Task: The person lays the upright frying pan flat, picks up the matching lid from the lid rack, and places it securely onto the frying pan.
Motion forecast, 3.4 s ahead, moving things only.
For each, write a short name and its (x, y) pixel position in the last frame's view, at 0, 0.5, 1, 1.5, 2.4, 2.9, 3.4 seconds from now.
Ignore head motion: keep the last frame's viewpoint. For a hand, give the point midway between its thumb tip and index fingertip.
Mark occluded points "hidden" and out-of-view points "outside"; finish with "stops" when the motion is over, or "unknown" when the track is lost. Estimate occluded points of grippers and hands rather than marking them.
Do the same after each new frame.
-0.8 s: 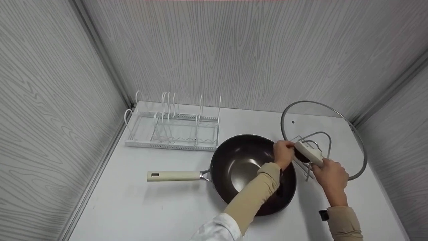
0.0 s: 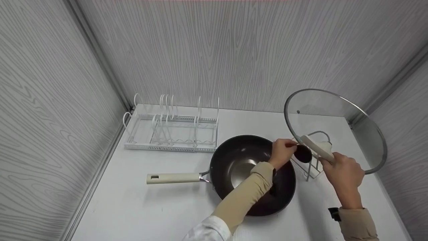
glass pan lid with cream handle: (336, 131) (353, 128) (357, 134) (355, 143) (340, 161) (327, 165) (308, 158)
left hand: (293, 141) (286, 147) (269, 152) (241, 164) (187, 173) (181, 175) (181, 176)
right hand: (323, 159) (333, 157) (334, 164) (333, 172) (321, 196) (311, 204) (301, 204)

